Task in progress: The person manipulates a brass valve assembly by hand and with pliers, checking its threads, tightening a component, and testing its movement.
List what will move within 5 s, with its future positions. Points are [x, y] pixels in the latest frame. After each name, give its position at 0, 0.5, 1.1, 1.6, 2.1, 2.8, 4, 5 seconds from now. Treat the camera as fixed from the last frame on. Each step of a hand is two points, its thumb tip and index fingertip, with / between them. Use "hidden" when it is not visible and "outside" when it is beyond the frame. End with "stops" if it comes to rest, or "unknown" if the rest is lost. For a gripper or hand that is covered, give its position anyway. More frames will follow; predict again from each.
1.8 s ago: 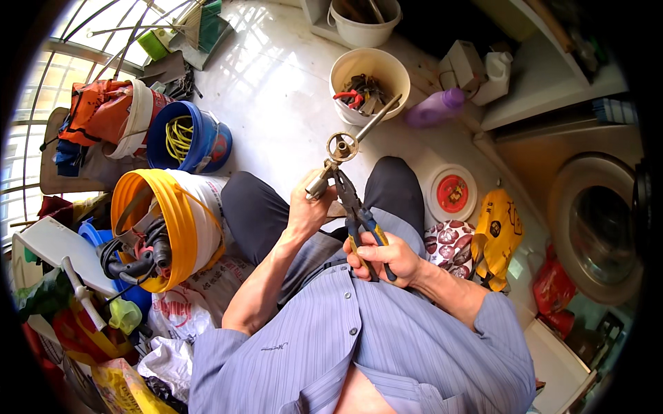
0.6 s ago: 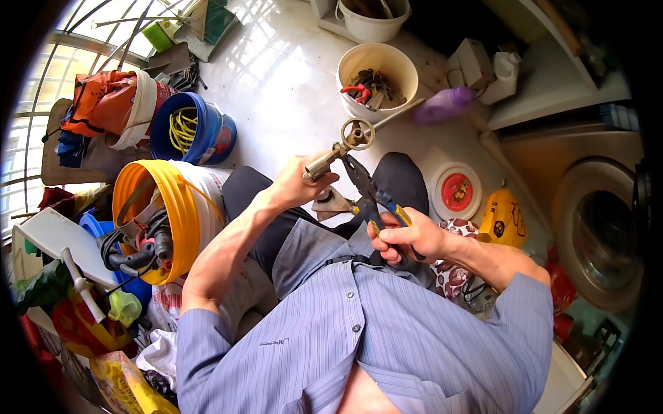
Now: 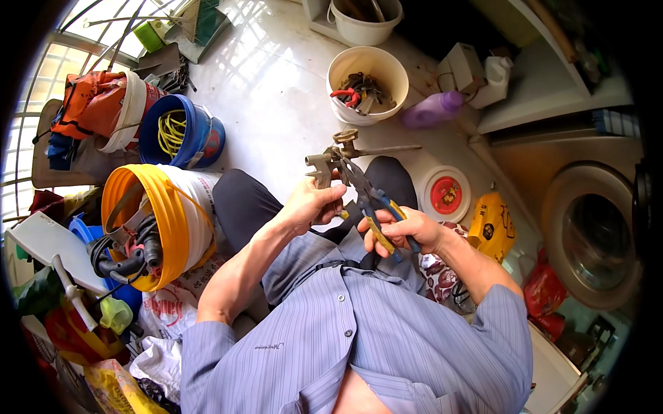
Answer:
metal valve gun with brass ring and long nozzle: [334, 161] [330, 154] [328, 163] [329, 168] [328, 180] [332, 176] [333, 162] [326, 154]
pliers with blue and yellow handles: [370, 199] [372, 192] [356, 196] [357, 205] [351, 218] [355, 213] [352, 202] [343, 193]
left hand: [346, 188]/[346, 176] [345, 184]/[344, 171] [341, 191]/[340, 175] [336, 195]/[333, 192] [335, 202]/[328, 200] [339, 196]/[336, 197] [337, 184]/[341, 179] [331, 174]/[331, 176]
right hand: [383, 228]/[362, 228] [379, 234]/[362, 217] [369, 229]/[353, 230] [373, 239]/[351, 236] [367, 256]/[347, 253] [369, 260]/[344, 255] [360, 248]/[333, 235] [351, 241]/[322, 225]

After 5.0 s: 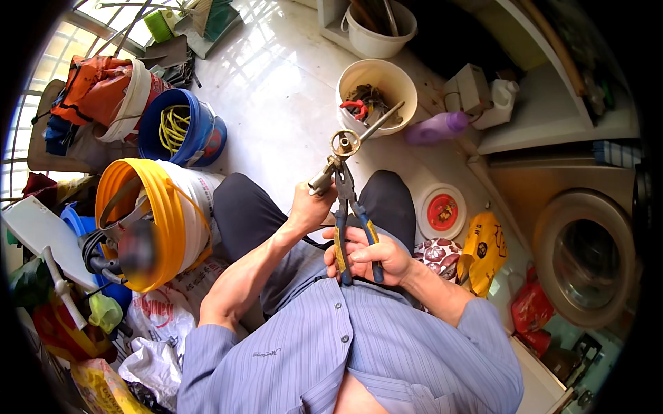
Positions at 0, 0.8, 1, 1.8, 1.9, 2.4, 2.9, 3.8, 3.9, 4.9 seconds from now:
metal valve gun with brass ring and long nozzle: [331, 166] [325, 167] [327, 164] [327, 173] [324, 170] [321, 170] [323, 170] [347, 174] [348, 175] [322, 186]
pliers with blue and yellow handles: [349, 207] [343, 211] [347, 209] [350, 216] [348, 213] [342, 211] [347, 213] [384, 219] [383, 220] [391, 201]
left hand: [334, 186]/[334, 187] [329, 185]/[328, 188] [327, 184]/[324, 183] [330, 192]/[327, 195] [330, 192]/[327, 196] [323, 191]/[323, 194] [324, 189]/[321, 188] [353, 208]/[348, 205] [358, 211]/[352, 207] [333, 197]/[345, 194]
right hand: [355, 255]/[325, 237] [342, 252]/[327, 243] [344, 246]/[330, 243] [350, 246]/[344, 245] [348, 246]/[344, 245] [343, 239]/[325, 238] [350, 249]/[342, 249] [391, 259]/[377, 256] [388, 258]/[374, 254] [388, 241]/[376, 223]

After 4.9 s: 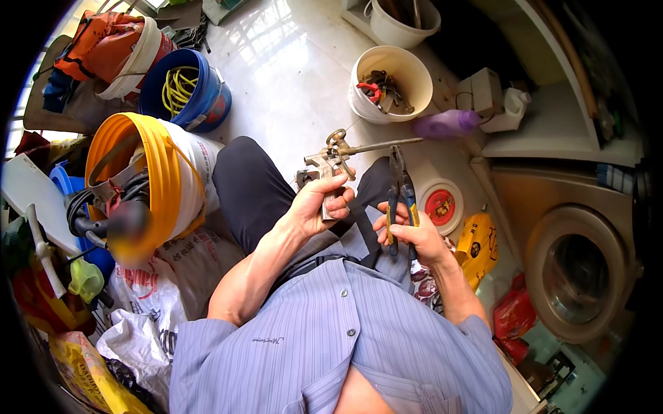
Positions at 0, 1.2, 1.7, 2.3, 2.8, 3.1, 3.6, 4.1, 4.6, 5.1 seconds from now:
metal valve gun with brass ring and long nozzle: [331, 161] [328, 172] [331, 169] [347, 166] [351, 166] [351, 174] [324, 185] [308, 167] [327, 175] [349, 184]
pliers with blue and yellow handles: [400, 186] [380, 169] [374, 165] [390, 168] [398, 175] [398, 185] [371, 194] [360, 161] [371, 171] [389, 188]
left hand: [341, 175]/[353, 173] [347, 191]/[345, 194] [352, 193]/[345, 193] [360, 191]/[345, 183] [342, 192]/[344, 171] [331, 206]/[343, 181] [313, 215]/[323, 199] [306, 185]/[291, 184] [328, 188]/[318, 191] [352, 202]/[339, 200]
right hand: [393, 226]/[380, 207] [410, 188]/[403, 166] [408, 171]/[403, 154] [417, 182]/[417, 169] [424, 188]/[425, 176] [422, 195]/[426, 185] [401, 203]/[402, 196] [394, 164]/[396, 163] [395, 175]/[397, 175] [409, 199]/[412, 198]

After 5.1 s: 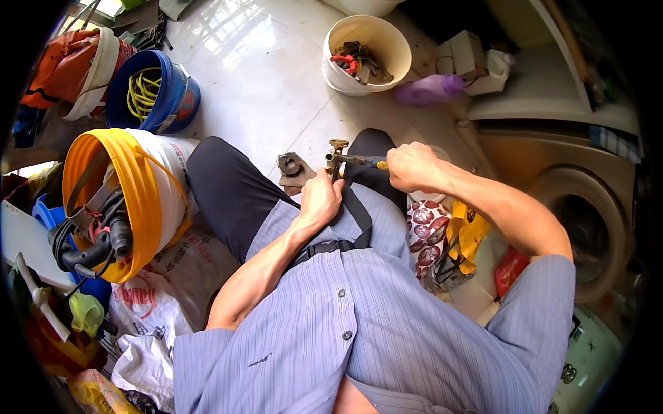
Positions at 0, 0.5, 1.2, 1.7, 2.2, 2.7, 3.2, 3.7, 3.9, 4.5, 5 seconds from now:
metal valve gun with brass ring and long nozzle: [335, 162] [339, 163] [332, 163] [335, 164] [323, 163] [340, 163] [329, 168] [325, 167] [326, 165] [352, 165] [361, 160]
pliers with blue and yellow handles: [377, 162] [382, 167] [375, 165] [376, 167] [362, 160] [384, 161] [366, 158] [364, 155] [370, 155] [391, 152] [403, 148]
left hand: [340, 181]/[325, 180] [343, 188]/[328, 182] [332, 186]/[321, 181] [340, 188]/[327, 184] [331, 185]/[324, 182] [346, 183]/[336, 183] [342, 191]/[331, 190] [340, 185]/[331, 187] [340, 183]/[331, 185] [359, 188]/[346, 182] [370, 186]/[360, 183]
right hand: [400, 172]/[402, 170] [404, 175]/[399, 167] [397, 172]/[394, 163] [401, 174]/[394, 164] [378, 164]/[367, 153] [408, 174]/[409, 163] [385, 159]/[373, 149] [383, 157]/[369, 146] [396, 158]/[392, 150] [419, 158]/[416, 157] [429, 155]/[426, 146]

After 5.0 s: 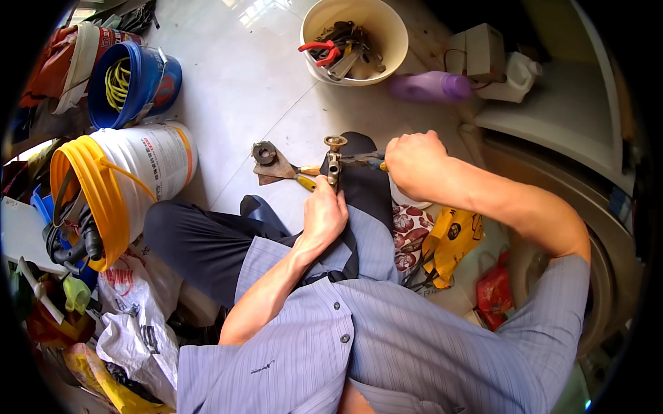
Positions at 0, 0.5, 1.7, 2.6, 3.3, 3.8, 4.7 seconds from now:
metal valve gun with brass ring and long nozzle: [334, 162] [334, 166] [281, 167] [287, 178] [271, 179] [276, 186] [281, 171]
pliers with blue and yellow handles: [377, 159] [380, 161] [359, 160] [347, 204] [335, 197] [331, 192] [325, 187]
left hand: [339, 191]/[328, 187] [343, 192]/[330, 186] [299, 188]/[300, 186] [297, 210]/[291, 196] [278, 207]/[272, 193] [290, 222]/[293, 216] [280, 196]/[273, 186]
right hand: [407, 172]/[406, 160] [409, 166]/[409, 151] [363, 183]/[367, 184] [349, 238]/[340, 213] [366, 220]/[349, 183] [367, 216]/[352, 181] [354, 215]/[341, 178]

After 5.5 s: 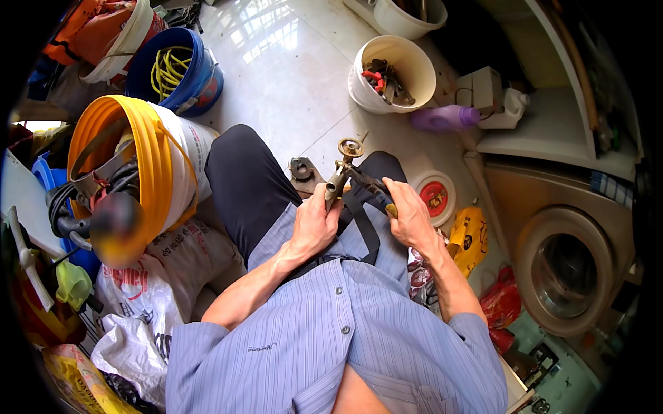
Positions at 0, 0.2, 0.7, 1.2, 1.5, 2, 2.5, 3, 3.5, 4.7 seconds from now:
metal valve gun with brass ring and long nozzle: [340, 175] [338, 175] [341, 175] [337, 172] [337, 174] [343, 172] [366, 183] [382, 191] [376, 184] [372, 173]
pliers with blue and yellow handles: [378, 189] [373, 191] [376, 190] [375, 177] [376, 176] [384, 167] [408, 177] [417, 194] [411, 185] [412, 199]
left hand: [339, 201]/[332, 192] [337, 200]/[331, 191] [339, 196]/[332, 188] [343, 193]/[338, 197] [343, 201]/[338, 196] [344, 203]/[342, 192] [374, 213]/[366, 212] [387, 221]/[379, 222] [377, 216]/[372, 215] [378, 201]/[373, 196]
right hand: [391, 211]/[386, 180] [388, 213]/[385, 181] [391, 215]/[388, 184] [399, 198]/[393, 168] [406, 193]/[399, 165] [418, 179]/[407, 154] [441, 191]/[431, 165] [440, 207]/[433, 184] [431, 192]/[420, 171] [408, 218]/[406, 209]

